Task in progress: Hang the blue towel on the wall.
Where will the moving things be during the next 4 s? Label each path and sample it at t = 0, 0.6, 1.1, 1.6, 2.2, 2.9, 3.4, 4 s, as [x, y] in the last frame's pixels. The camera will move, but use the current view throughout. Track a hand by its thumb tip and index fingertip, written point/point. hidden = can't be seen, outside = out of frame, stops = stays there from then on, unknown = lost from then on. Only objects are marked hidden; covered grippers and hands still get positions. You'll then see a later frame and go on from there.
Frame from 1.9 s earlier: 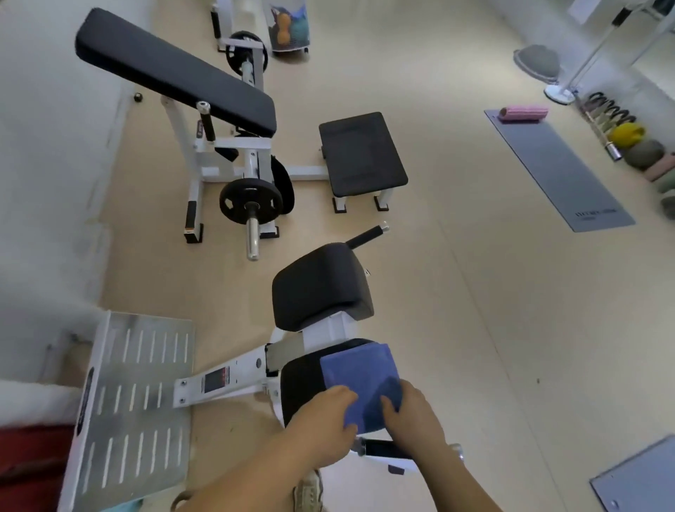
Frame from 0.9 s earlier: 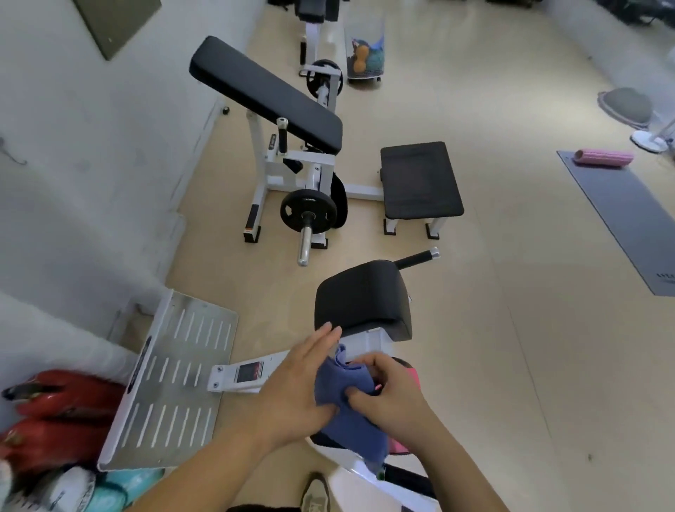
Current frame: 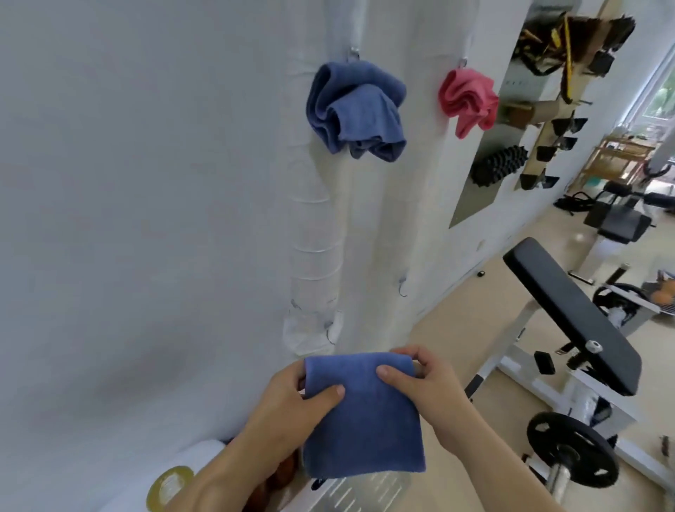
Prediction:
folded blue towel: [363, 416] [345, 339] [336, 330] [335, 351] [337, 341] stops
left hand: [336, 389]/[333, 376] [321, 340]/[322, 331] [319, 337]/[320, 329] [322, 353]/[318, 341] [334, 349]/[316, 331] [330, 346]/[322, 336] [323, 331]/[324, 326] [339, 360]/[328, 334]
right hand: [381, 373]/[387, 359] [359, 322]/[355, 315] [349, 321]/[349, 312] [350, 347]/[356, 340] [345, 350]/[338, 336] [353, 350]/[339, 334] [351, 323]/[346, 321] [354, 353]/[336, 336]

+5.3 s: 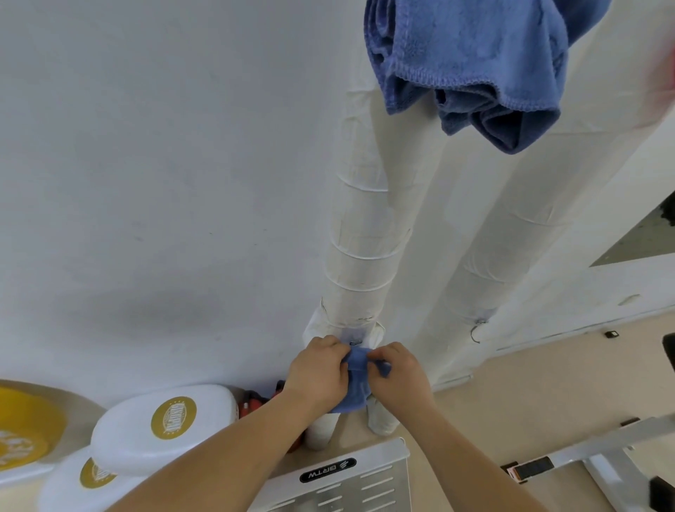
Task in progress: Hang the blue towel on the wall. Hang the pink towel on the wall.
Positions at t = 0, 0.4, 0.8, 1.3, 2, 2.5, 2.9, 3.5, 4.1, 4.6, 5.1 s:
folded blue towel: [356, 378] [353, 376] [356, 387] [360, 379] [358, 375] [360, 374] [358, 373] [345, 364] stops
left hand: [345, 355]/[351, 349] [338, 357]/[343, 347] [351, 390]/[357, 356] [360, 385]/[352, 388] [347, 371]/[347, 358] [349, 359]/[351, 350] [343, 378]/[344, 376] outside unknown
right hand: [373, 364]/[364, 361] [373, 365]/[361, 362] [370, 372]/[351, 358] [362, 396]/[353, 362] [358, 393]/[353, 367] [368, 375]/[360, 350] [383, 377]/[380, 357] outside unknown

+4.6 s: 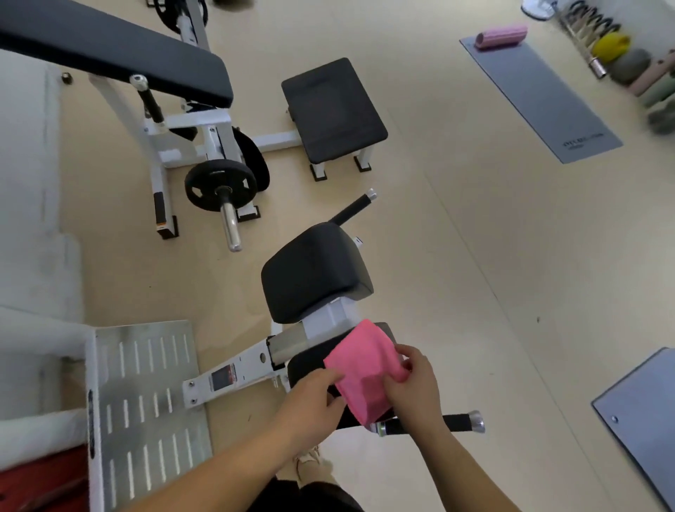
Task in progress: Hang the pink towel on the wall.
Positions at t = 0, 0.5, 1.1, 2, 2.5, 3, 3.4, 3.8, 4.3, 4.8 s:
folded pink towel: [366, 369] [158, 375] outside outside outside outside outside outside outside outside
left hand: [343, 399]/[346, 373] [157, 372]/[159, 338] outside outside outside outside outside outside outside outside
right hand: [389, 381]/[392, 352] [140, 364]/[131, 312] outside outside outside outside outside outside outside outside

